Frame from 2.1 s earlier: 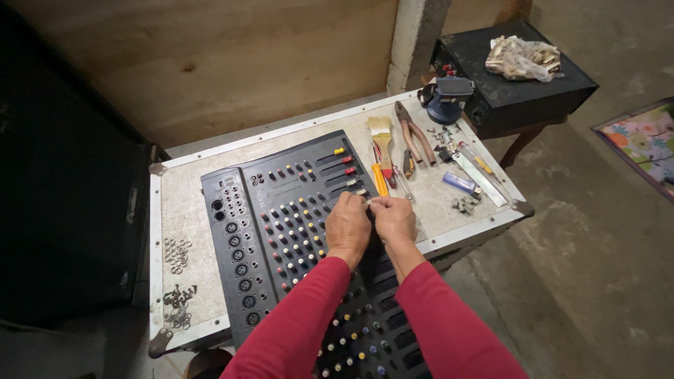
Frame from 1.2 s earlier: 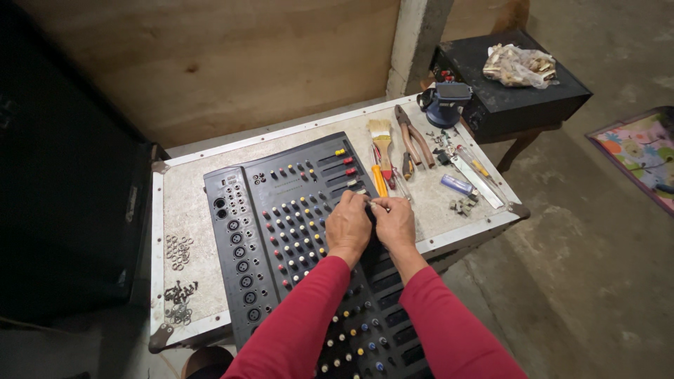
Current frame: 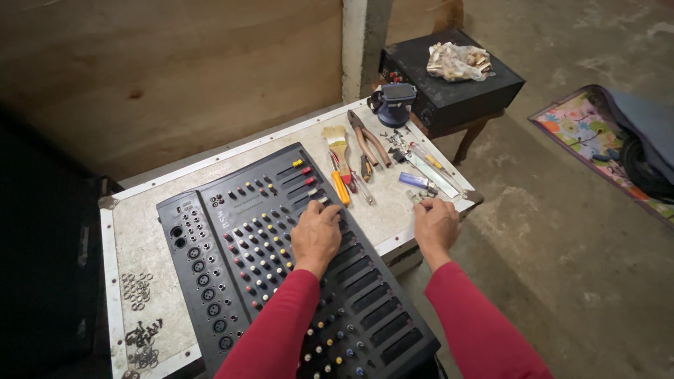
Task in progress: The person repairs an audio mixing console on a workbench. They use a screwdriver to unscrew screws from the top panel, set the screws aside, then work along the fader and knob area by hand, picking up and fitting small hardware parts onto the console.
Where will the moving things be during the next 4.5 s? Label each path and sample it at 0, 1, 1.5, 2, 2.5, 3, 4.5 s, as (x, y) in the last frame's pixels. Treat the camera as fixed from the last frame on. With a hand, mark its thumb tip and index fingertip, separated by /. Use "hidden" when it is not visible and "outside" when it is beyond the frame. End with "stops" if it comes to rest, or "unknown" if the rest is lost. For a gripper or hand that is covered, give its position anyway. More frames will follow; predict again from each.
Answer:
left hand: (337, 216)/(338, 209) (320, 205)/(316, 199) (321, 203)/(320, 201) stops
right hand: (416, 205)/(422, 205) (340, 212)/(345, 209) (332, 225)/(335, 196) (336, 226)/(334, 198) (336, 229)/(334, 198) (334, 230)/(332, 199) (328, 201)/(326, 194)

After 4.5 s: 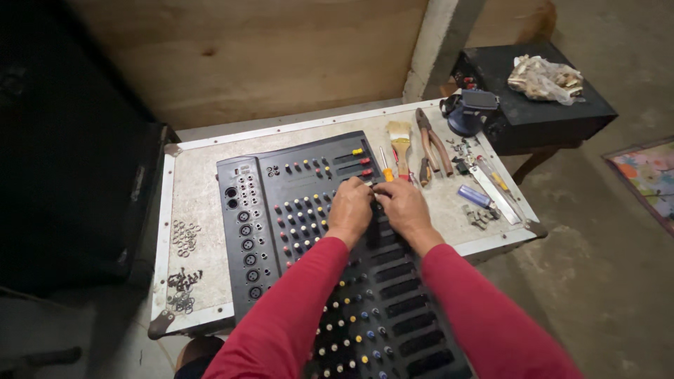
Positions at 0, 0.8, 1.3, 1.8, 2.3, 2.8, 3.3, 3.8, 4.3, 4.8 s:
small grey fader cap: (373, 189) (377, 191) (462, 215) hidden hidden hidden hidden hidden hidden hidden
left hand: (369, 195)/(372, 195) (369, 197)/(371, 192) (371, 194)/(370, 191) (366, 196)/(366, 192) (366, 196)/(362, 190) (360, 185)/(358, 181) (359, 190)/(358, 187) (361, 191)/(363, 192) (362, 189)/(364, 191) (368, 188)/(367, 189)
right hand: (377, 196)/(377, 189) (384, 192)/(383, 187) (462, 215)/(467, 212) (488, 226)/(493, 224) (415, 212)/(416, 208) (380, 213)/(383, 209) (375, 197)/(377, 187) (378, 204)/(374, 188) (378, 204)/(374, 187) (377, 194)/(379, 183)

